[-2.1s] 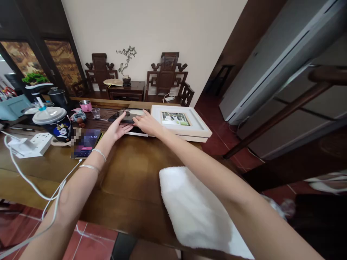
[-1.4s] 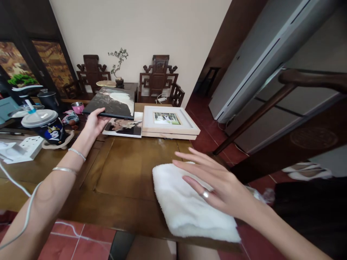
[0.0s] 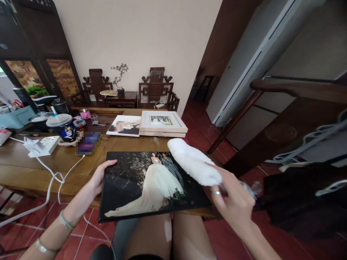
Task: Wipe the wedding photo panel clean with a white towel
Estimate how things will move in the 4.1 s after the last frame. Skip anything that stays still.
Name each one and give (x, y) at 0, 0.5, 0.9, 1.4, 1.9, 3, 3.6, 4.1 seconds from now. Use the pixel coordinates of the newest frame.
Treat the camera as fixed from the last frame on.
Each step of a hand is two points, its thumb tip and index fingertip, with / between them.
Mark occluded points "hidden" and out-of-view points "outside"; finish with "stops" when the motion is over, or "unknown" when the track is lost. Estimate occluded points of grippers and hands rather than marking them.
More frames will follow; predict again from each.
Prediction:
dark wedding photo panel: (152, 183) (146, 170) (145, 169) (150, 169) stops
white towel: (194, 163) (176, 164) (173, 163) (171, 159) (169, 154) (183, 173) (175, 148) (178, 182)
left hand: (117, 164)/(119, 165) (123, 154)/(125, 157) (127, 161)/(118, 163) (129, 159)/(114, 162) (125, 163)/(116, 157) (127, 166)/(126, 155) stops
right hand: (214, 183)/(206, 169) (182, 181)/(172, 170) (180, 180)/(163, 177) (173, 176)/(159, 171) (181, 167)/(160, 165) (191, 189)/(170, 188) (179, 156)/(165, 153) (206, 197)/(181, 201)

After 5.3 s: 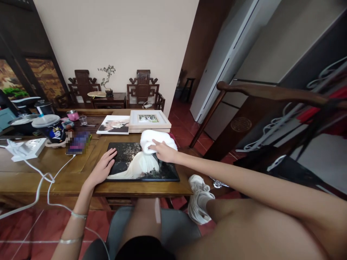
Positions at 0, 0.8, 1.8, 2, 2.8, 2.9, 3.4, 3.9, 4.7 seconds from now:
white towel: (157, 144) (146, 149) (140, 146) (143, 152) (147, 140) (147, 144) (136, 149) (147, 166) (159, 158)
right hand: (161, 152)/(148, 149) (151, 161)/(137, 160) (143, 157)/(130, 156) (140, 166)/(128, 164) (145, 151)/(136, 148) (142, 156)/(133, 153) (139, 160)/(128, 158) (152, 184)/(136, 182) (161, 176)/(147, 173)

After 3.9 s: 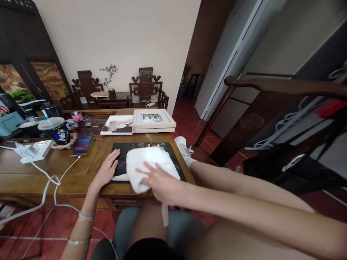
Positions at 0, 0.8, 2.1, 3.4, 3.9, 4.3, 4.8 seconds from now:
white towel: (152, 168) (164, 159) (165, 144) (166, 168) (167, 147) (167, 148) (161, 165)
right hand: (158, 187)/(141, 184) (167, 177)/(152, 174) (165, 154)/(154, 150) (180, 186)/(163, 188) (172, 161)/(159, 158) (171, 162)/(158, 157) (165, 184)/(149, 180)

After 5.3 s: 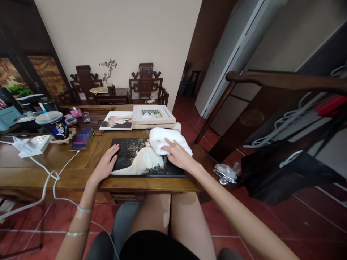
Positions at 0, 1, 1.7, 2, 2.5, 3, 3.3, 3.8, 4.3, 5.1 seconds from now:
white towel: (169, 142) (170, 139) (164, 140) (165, 141) (170, 161) (162, 136) (174, 163) (167, 142) (176, 167) (162, 145)
right hand: (173, 156)/(159, 152) (172, 151)/(160, 147) (169, 152)/(156, 150) (170, 154)/(157, 150) (183, 179)/(165, 180) (164, 145)/(154, 143) (183, 184)/(165, 181) (169, 155)/(157, 151) (184, 189)/(165, 186) (162, 157)/(149, 153)

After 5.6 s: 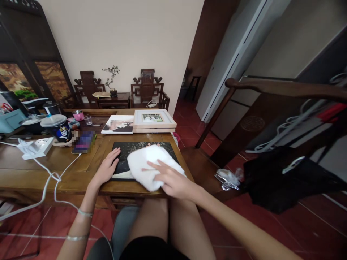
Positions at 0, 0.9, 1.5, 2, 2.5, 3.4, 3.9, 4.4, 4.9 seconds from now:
white towel: (153, 166) (146, 165) (149, 149) (156, 164) (139, 152) (137, 143) (147, 140) (176, 170) (167, 145)
left hand: (119, 158)/(123, 151) (119, 158)/(123, 151) (119, 158)/(123, 151) (119, 158)/(123, 151) (114, 153)/(118, 145) (123, 161)/(124, 152) stops
right hand: (167, 184)/(151, 185) (154, 183)/(138, 183) (148, 162)/(136, 157) (168, 182)/(152, 183) (138, 167)/(126, 163) (136, 151)/(124, 148) (147, 148)/(137, 145) (186, 192)/(167, 189) (170, 158)/(158, 154)

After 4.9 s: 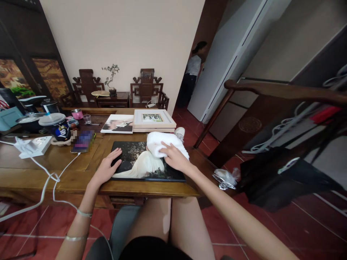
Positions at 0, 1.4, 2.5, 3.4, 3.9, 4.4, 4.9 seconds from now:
white towel: (166, 145) (172, 164) (180, 174) (165, 151) (164, 146) (153, 161) (163, 140)
right hand: (170, 158)/(157, 154) (182, 185)/(164, 183) (187, 197)/(166, 190) (163, 164)/(151, 159) (165, 157)/(153, 153) (158, 178)/(143, 176) (168, 151)/(156, 149)

